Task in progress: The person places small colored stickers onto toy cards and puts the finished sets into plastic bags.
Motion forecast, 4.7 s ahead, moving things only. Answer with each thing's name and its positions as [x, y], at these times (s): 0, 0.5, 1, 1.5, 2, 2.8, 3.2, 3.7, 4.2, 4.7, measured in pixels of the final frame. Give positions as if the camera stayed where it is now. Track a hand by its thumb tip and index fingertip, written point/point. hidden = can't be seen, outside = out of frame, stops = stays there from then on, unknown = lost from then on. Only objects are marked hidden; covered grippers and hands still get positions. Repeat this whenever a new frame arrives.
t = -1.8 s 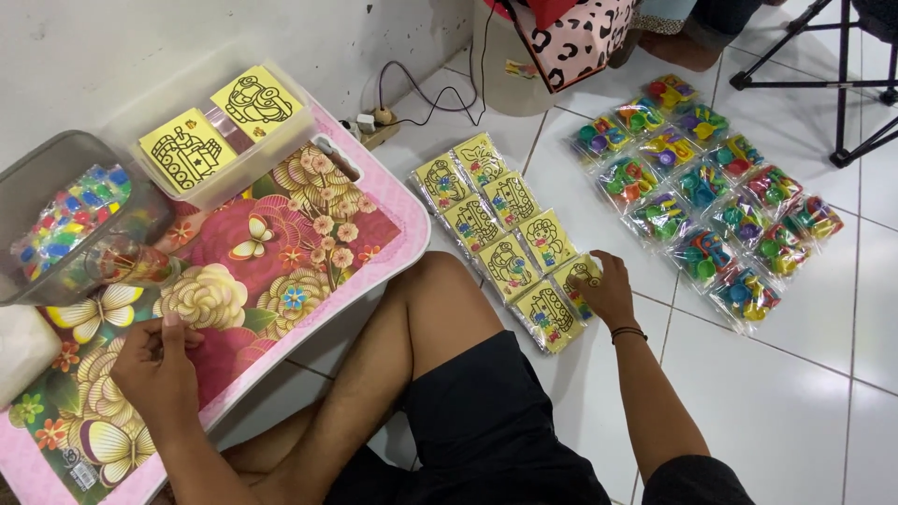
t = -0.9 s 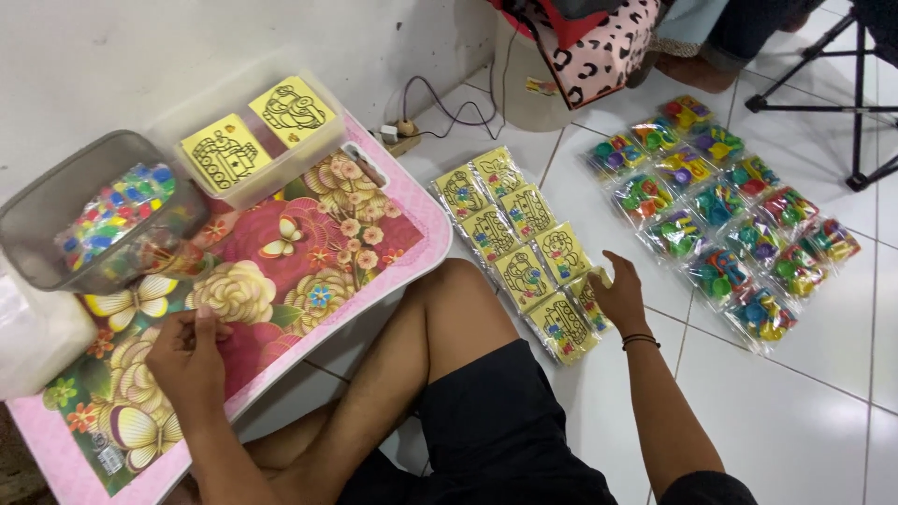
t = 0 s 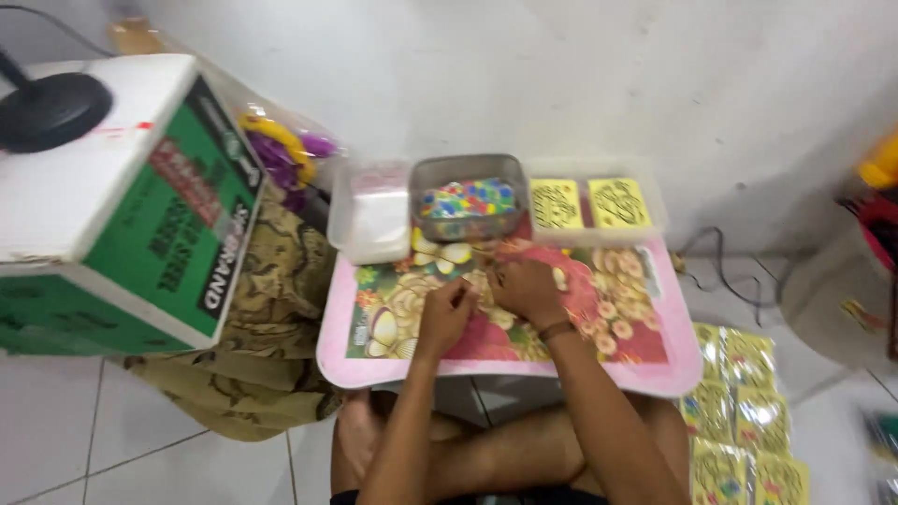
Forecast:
clear plastic bag: hidden hidden hidden hidden hidden [488, 144] [543, 242] [521, 276] [510, 276] [507, 274]
left hand: [475, 294]/[477, 301] [460, 264]/[468, 270] [396, 210]/[393, 209] [400, 222]/[383, 222] [397, 223]/[383, 220] [460, 175]/[463, 169] [509, 260]/[507, 255] [493, 276]/[494, 272] [481, 285]/[476, 267] [481, 275]/[480, 288]
right hand: [489, 275]/[511, 291] [513, 267]/[534, 289] [516, 264]/[539, 285] [521, 260]/[542, 284] [521, 261]/[540, 287] [549, 249]/[562, 280] [579, 246]/[551, 255] [549, 270]/[545, 268] [547, 271]/[544, 271] [542, 266]/[542, 264]

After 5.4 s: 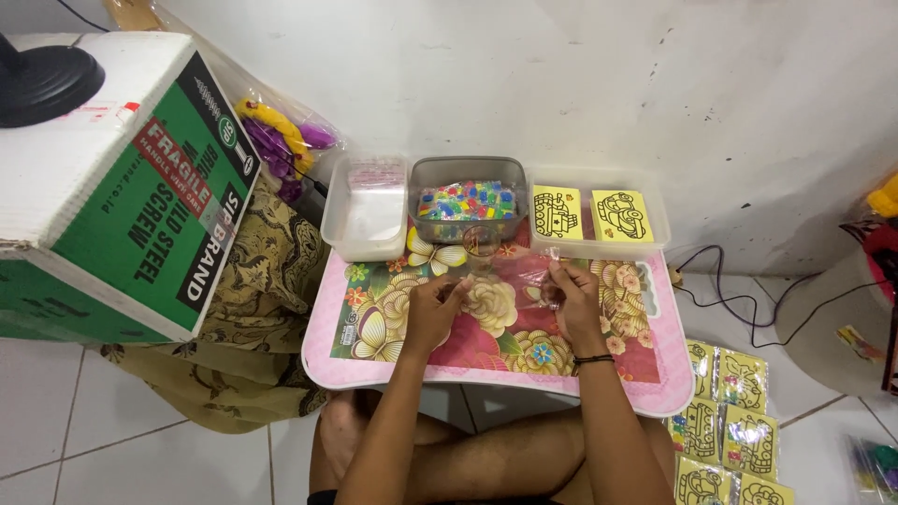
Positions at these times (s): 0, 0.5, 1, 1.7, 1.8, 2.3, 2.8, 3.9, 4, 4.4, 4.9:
clear plastic bag: [505, 278] [505, 277] [496, 281] [515, 277] [515, 270] [505, 264] [504, 257] [500, 255] [498, 257] [499, 268] [497, 273]
yellow card with tank drawing: [557, 213] [557, 213] [557, 213] [557, 213] [557, 213] [557, 213] [557, 213] [573, 186] [573, 183] [573, 259] [579, 262]
right hand: [554, 261]/[552, 280] [543, 275]/[520, 285] [535, 277]/[514, 276] [570, 261]/[558, 275] [586, 254]/[577, 264] [612, 228]/[629, 219] [601, 230]/[628, 220] [581, 208]/[592, 194] [588, 201]/[596, 189] [601, 259]/[602, 254] [604, 265]/[606, 262]

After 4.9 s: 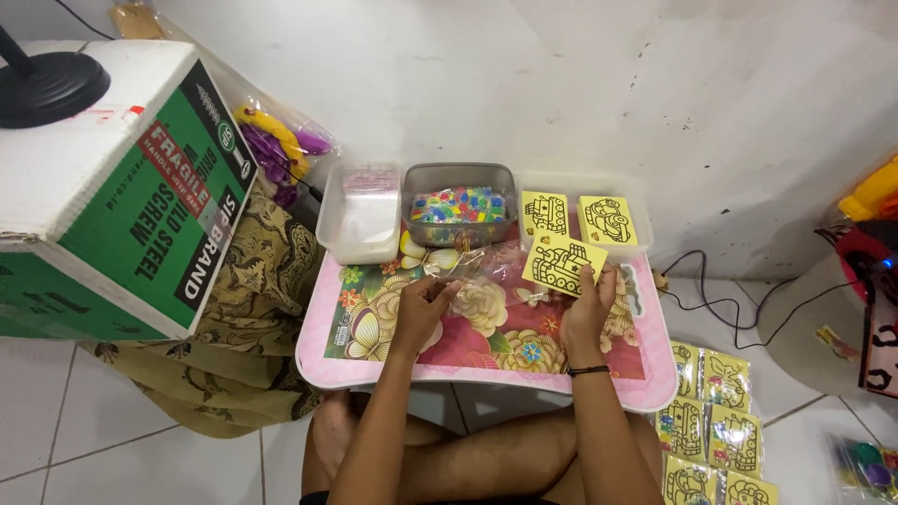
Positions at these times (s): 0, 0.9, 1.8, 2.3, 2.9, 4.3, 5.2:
clear plastic bag: [485, 275] [487, 280] [486, 281] [489, 281] [499, 283] [487, 286] [469, 268]
yellow card with tank drawing: [564, 264] [558, 268] [550, 273] [530, 277] [506, 281] [471, 285] [452, 271]
left hand: [463, 284]/[458, 300] [460, 285]/[463, 280] [459, 282]/[462, 281] [465, 292]/[465, 287] [465, 290]/[465, 292] [465, 287]/[459, 271] [435, 271]/[437, 260]
right hand: [588, 267]/[590, 264] [590, 268]/[588, 261] [586, 268]/[580, 262] [531, 276]/[547, 265] [537, 273]/[536, 267] [521, 286]/[510, 282] [544, 233]/[538, 233]

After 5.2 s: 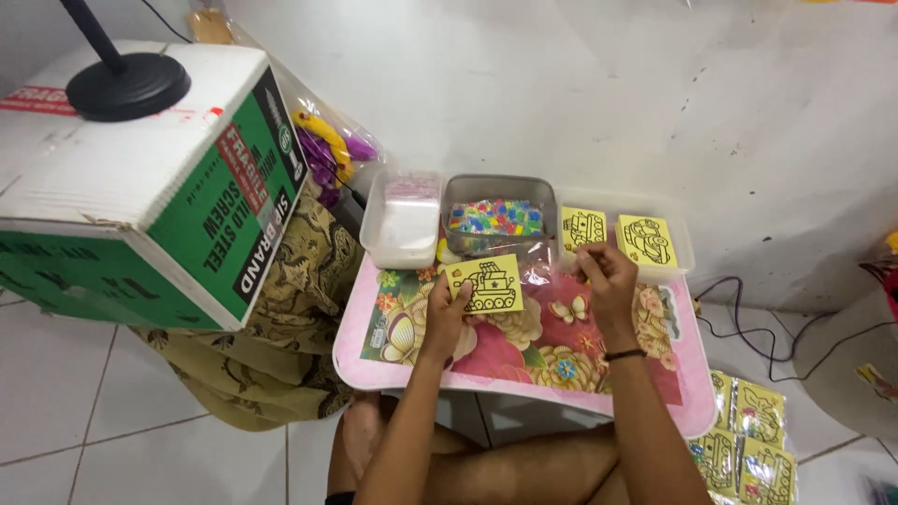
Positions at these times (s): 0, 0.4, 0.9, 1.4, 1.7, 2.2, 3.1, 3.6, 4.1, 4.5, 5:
clear plastic bag: [501, 282] [483, 266] [491, 269] [493, 273] [499, 277] [511, 295] [521, 305] [525, 311] [525, 319] stops
yellow card with tank drawing: [484, 285] [467, 274] [478, 276] [478, 279] [483, 280] [493, 295] [502, 304] [507, 312] [507, 318] stops
strip of colored stickers: hidden hidden hidden [508, 208] [571, 220] [565, 297] [557, 295] [529, 293] [517, 306] stops
left hand: [468, 284]/[469, 272] [452, 276]/[448, 264] [461, 276]/[463, 269] [461, 277]/[461, 266] [465, 276]/[463, 264] [480, 287]/[481, 282] [490, 295]/[487, 281] [493, 306]/[492, 281] [492, 308]/[495, 287] [501, 309]/[503, 310] [500, 307]/[501, 311]
right hand: [581, 253]/[574, 252] [525, 211]/[516, 203] [513, 228]/[498, 213] [513, 212]/[510, 208] [580, 227]/[576, 217] [582, 295]/[575, 285] [567, 298]/[576, 286] [539, 303]/[559, 287] [531, 317]/[538, 308] [529, 320]/[544, 318] [529, 311]/[533, 306]

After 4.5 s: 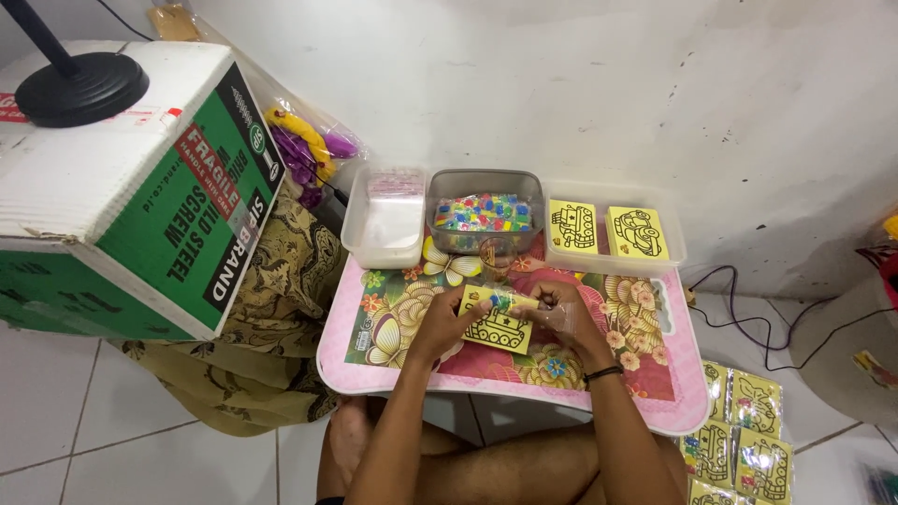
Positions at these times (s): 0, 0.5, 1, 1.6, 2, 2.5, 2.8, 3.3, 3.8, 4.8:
left hand: [485, 304]/[487, 304] [484, 301]/[485, 305] [485, 304]/[487, 305] [487, 303]/[488, 309] [490, 294]/[477, 321] [491, 294]/[468, 320] stops
right hand: [514, 314]/[530, 311] [513, 304]/[518, 299] [512, 303]/[522, 304] [513, 301]/[519, 298] [513, 295]/[525, 299] [512, 296]/[523, 301] [516, 294]/[525, 300] [515, 298]/[523, 298] [510, 296]/[519, 294] [511, 294]/[522, 302]

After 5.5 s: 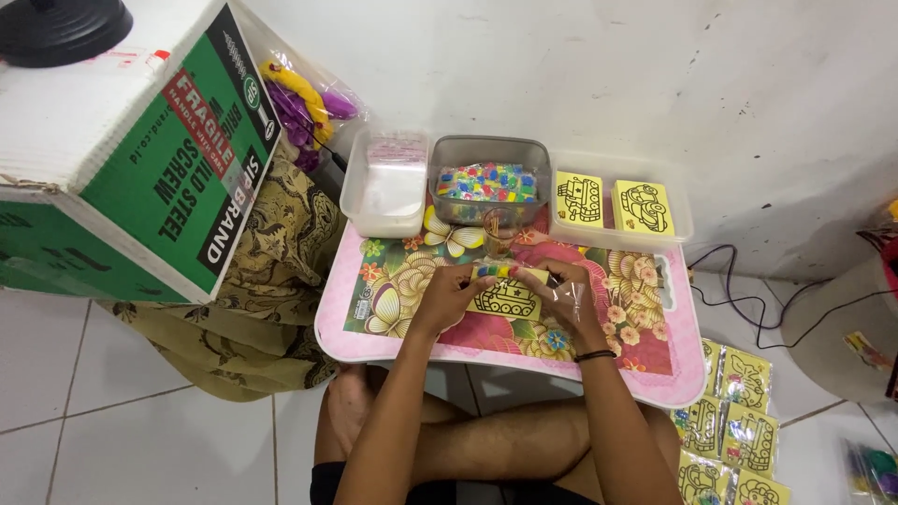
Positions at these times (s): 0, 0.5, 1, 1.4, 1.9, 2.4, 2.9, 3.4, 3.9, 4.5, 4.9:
clear plastic bag: [523, 292] [523, 290] [526, 290] [525, 291] [526, 291] [525, 291] [524, 292] [525, 292] [525, 292] [520, 291] [501, 259]
yellow card with tank drawing: [507, 292] [507, 292] [509, 291] [508, 292] [509, 292] [508, 292] [508, 293] [508, 293] [508, 293] [507, 294] [487, 262]
strip of colored stickers: [497, 271] [496, 269] [498, 270] [496, 271] [497, 269] [496, 270] [496, 269] [496, 268] [496, 268] [489, 267] [461, 247]
left hand: [496, 276]/[468, 298] [497, 276]/[471, 297] [498, 278]/[471, 301] [499, 275]/[469, 300] [498, 273]/[468, 299] [500, 270]/[471, 297] [497, 271]/[476, 299] [495, 274]/[475, 299] [490, 272]/[473, 299] [493, 269]/[479, 296] [468, 253]/[470, 265]
right hand: [516, 274]/[527, 285] [514, 271]/[523, 280] [519, 270]/[531, 284] [519, 271]/[532, 284] [519, 269]/[529, 281] [513, 280]/[522, 284] [514, 279]/[525, 290] [539, 263]/[516, 273] [515, 278]/[528, 289] [529, 268]/[535, 283] [577, 242]/[572, 238]

